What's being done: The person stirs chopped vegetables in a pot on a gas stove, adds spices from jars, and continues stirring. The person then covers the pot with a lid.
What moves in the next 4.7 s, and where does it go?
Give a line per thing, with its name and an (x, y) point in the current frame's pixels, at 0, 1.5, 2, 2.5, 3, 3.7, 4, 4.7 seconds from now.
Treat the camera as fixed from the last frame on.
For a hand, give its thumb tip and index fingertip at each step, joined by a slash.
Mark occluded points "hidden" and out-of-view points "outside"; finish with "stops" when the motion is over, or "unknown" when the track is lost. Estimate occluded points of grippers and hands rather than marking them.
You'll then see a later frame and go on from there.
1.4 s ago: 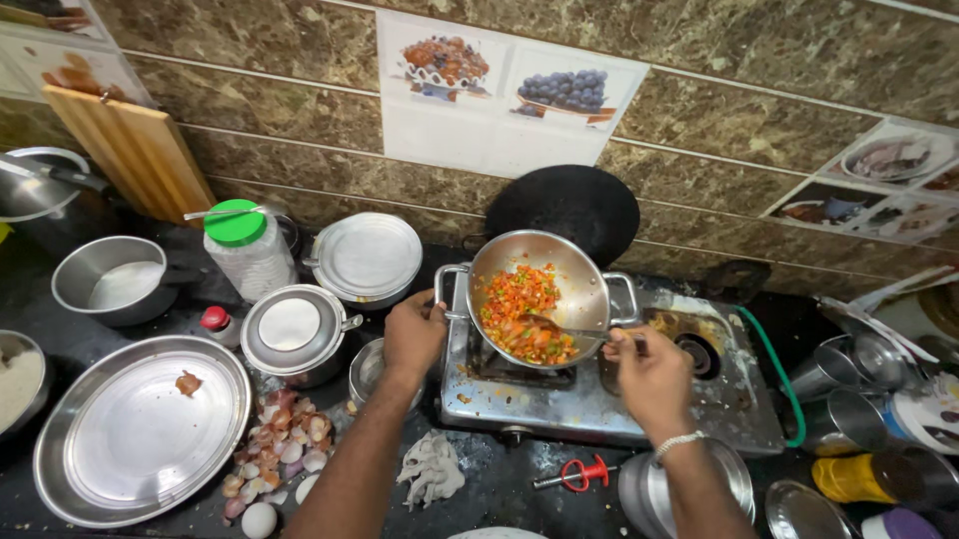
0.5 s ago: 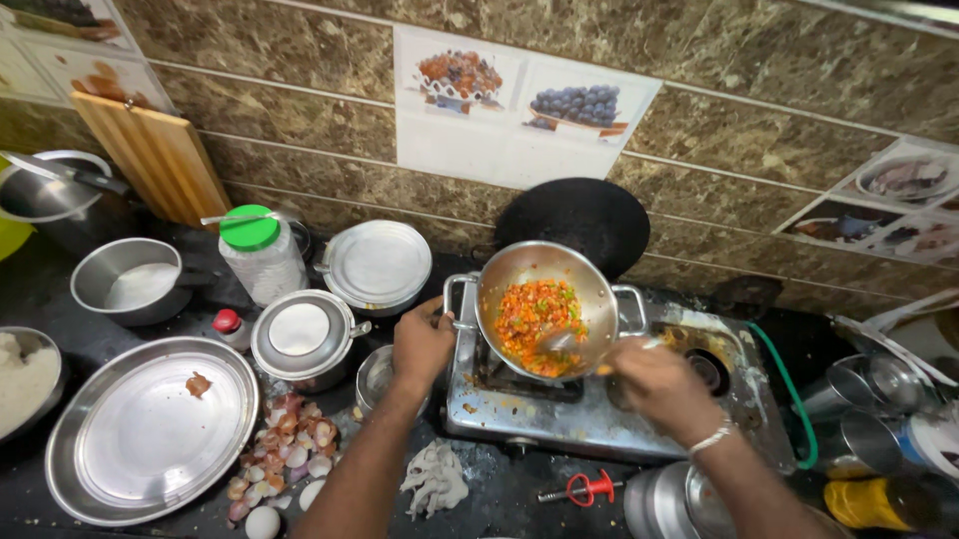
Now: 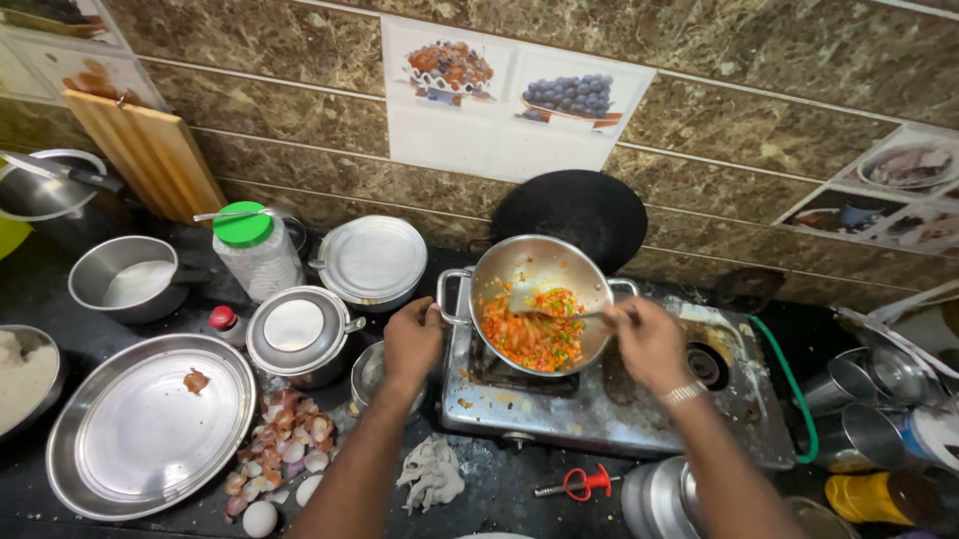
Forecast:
steel ladle: (557, 313) (576, 286) (587, 353) (597, 277) (561, 291) (613, 297) (585, 334) (557, 275)
right hand: (613, 313)/(612, 318) (606, 295)/(598, 286) (626, 340)/(626, 332) (631, 275)/(629, 274) (596, 298)/(596, 290) (639, 302)/(636, 301) (632, 321)/(627, 320) (611, 277)/(591, 267)

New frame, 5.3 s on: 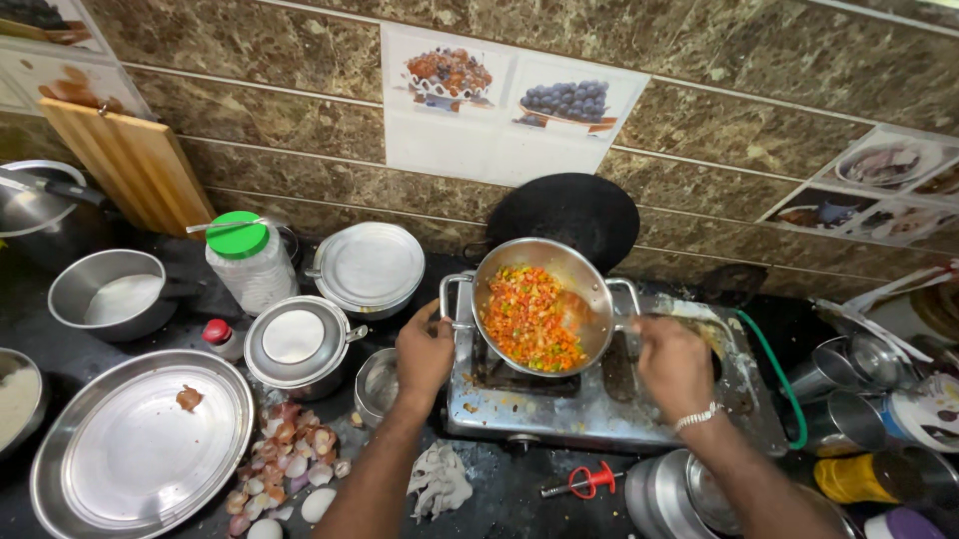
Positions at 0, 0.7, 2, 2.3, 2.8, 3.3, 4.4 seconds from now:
steel ladle: (602, 320) (569, 307) (573, 339) (595, 269) (576, 326) (547, 315) (586, 274)
right hand: (650, 337)/(636, 325) (606, 317)/(601, 311) (602, 341)/(602, 334) (609, 264)/(612, 276) (604, 336)/(603, 332) (577, 315)/(576, 313) (615, 279)/(614, 286)

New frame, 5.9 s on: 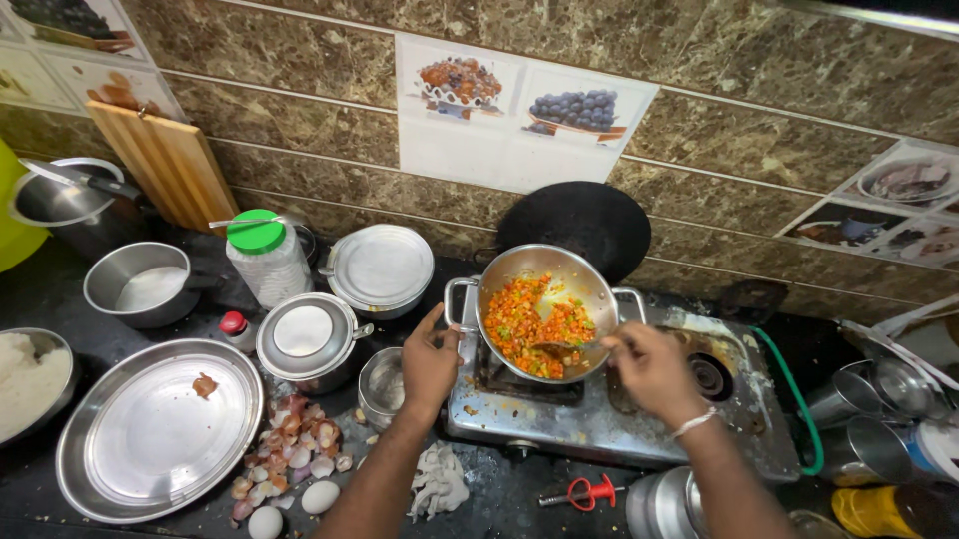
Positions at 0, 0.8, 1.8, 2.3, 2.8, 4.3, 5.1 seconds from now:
steel ladle: (578, 347) (592, 300) (540, 325) (587, 313) (587, 361) (574, 343) (594, 272)
right hand: (612, 330)/(610, 329) (619, 299)/(609, 295) (571, 327)/(562, 316) (614, 325)/(609, 316) (625, 358)/(621, 358) (617, 341)/(613, 343) (625, 286)/(618, 279)

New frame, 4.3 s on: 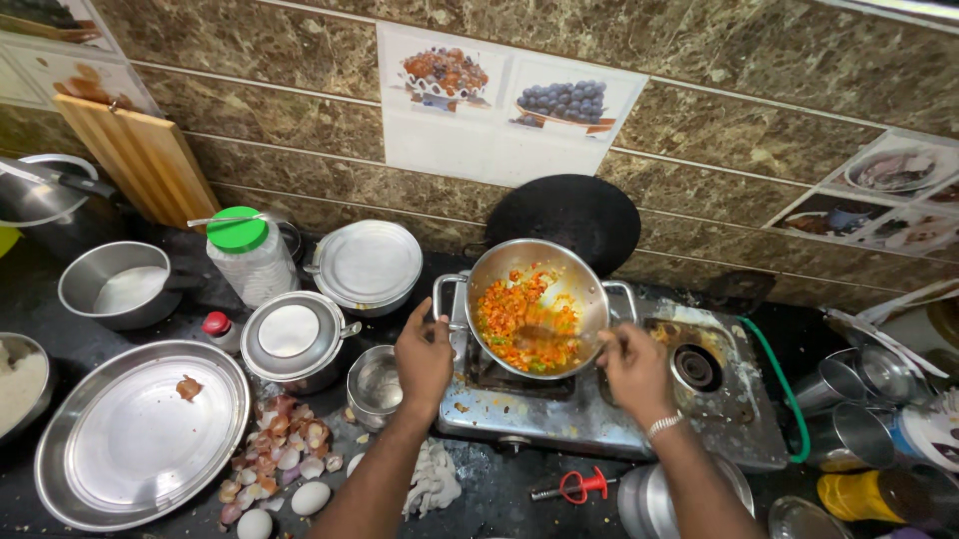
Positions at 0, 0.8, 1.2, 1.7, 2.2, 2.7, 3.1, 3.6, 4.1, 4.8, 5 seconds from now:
steel ladle: (566, 337) (587, 265) (592, 344) (586, 276) (568, 273) (577, 351) (584, 346) (586, 317) (582, 279) (593, 350) (595, 311)
right hand: (611, 335)/(607, 337) (619, 280)/(612, 272) (636, 340)/(626, 333) (614, 284)/(613, 283) (604, 279)/(603, 277) (621, 354)/(618, 354) (619, 336)/(620, 338) (619, 314)/(616, 326) (613, 291)/(610, 289) (634, 329)/(635, 334) (632, 308)/(634, 313)

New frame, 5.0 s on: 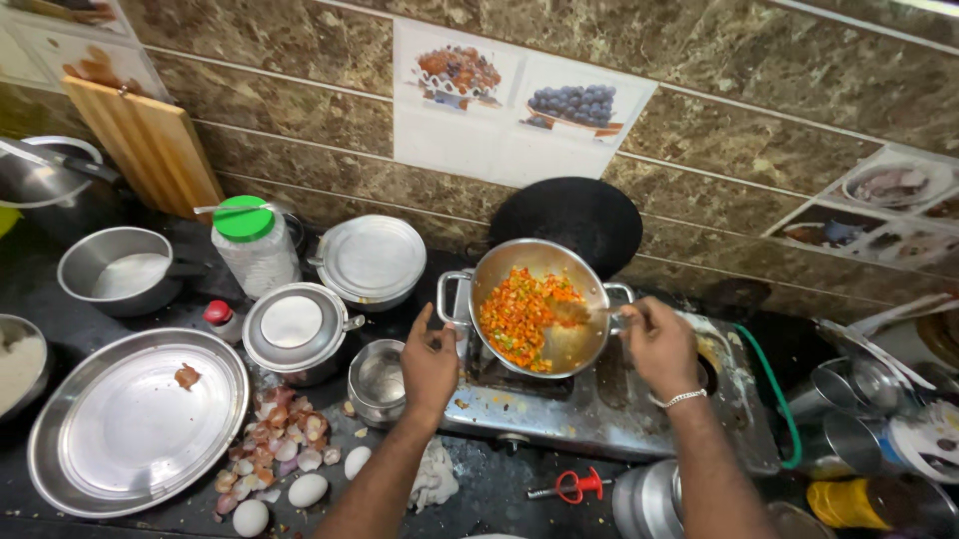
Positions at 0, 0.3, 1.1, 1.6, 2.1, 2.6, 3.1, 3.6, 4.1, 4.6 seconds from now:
steel ladle: (593, 311) (568, 318) (557, 294) (607, 314) (580, 321) (597, 313) (596, 317) (687, 317) (652, 303) (642, 317)
large round steel plate: (138, 422) (138, 422) (138, 422) (138, 422) (133, 416) (5, 471) (20, 456) (262, 322) (424, 275) (436, 287)
left hand: (452, 326)/(429, 303) (451, 327)/(429, 302) (459, 344)/(438, 316) (275, 403)/(262, 397) (174, 475)/(176, 462) (42, 532)/(37, 519) (102, 488)/(103, 478) (230, 386)/(237, 379) (405, 299)/(427, 302) (410, 294)/(440, 297)
right hand: (629, 308)/(631, 314) (595, 315)/(599, 320) (588, 299)/(587, 297) (619, 329)/(616, 330) (610, 340)/(611, 332) (616, 332)/(617, 330) (614, 345)/(616, 332) (739, 329)/(738, 325) (631, 294)/(645, 312) (618, 317)/(642, 331)

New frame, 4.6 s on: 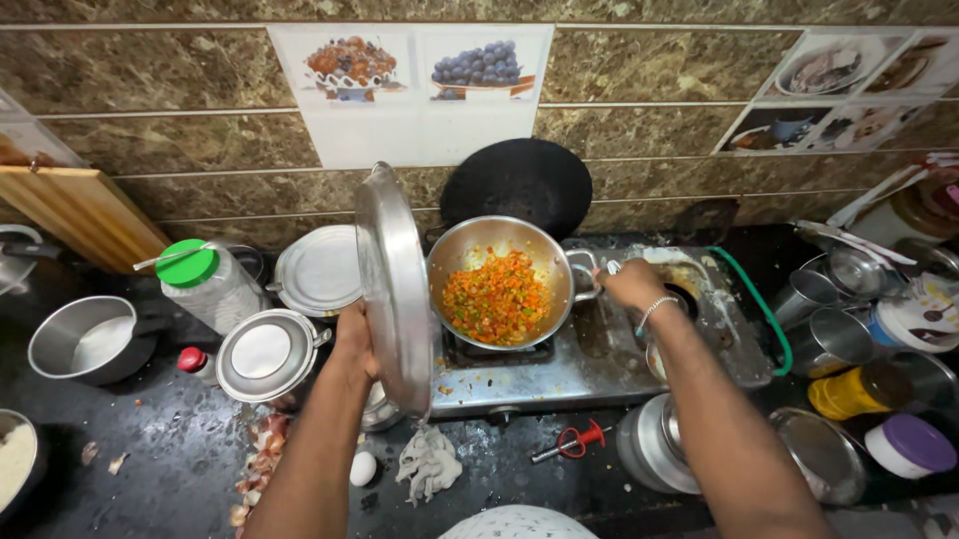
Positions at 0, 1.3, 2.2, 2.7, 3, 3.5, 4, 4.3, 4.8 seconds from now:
steel ladle: (613, 269) (688, 286) (666, 304) (644, 346) (639, 347) (608, 363) (493, 368) (499, 381) (733, 476)
large round steel plate: (394, 289) (493, 305) (492, 289) (486, 295) stops
small orange food scrap: hidden (452, 349) (470, 331) (472, 337) (468, 336) hidden hidden hidden hidden
left hand: (373, 301)/(403, 297) (411, 348)/(434, 332) (466, 337)/(451, 341) (477, 345)/(468, 331) (472, 352)/(461, 333) (426, 406)/(420, 401) (233, 517)/(215, 503) (312, 495)/(301, 512) (347, 524)/(333, 515)
right hand: (589, 275)/(617, 283) (688, 244)/(688, 263) (660, 260)/(649, 274) (663, 291)/(644, 299) (664, 295)/(644, 304) (633, 311)/(617, 316) (569, 339)/(558, 336) (592, 421)/(578, 406) outside/(773, 529)

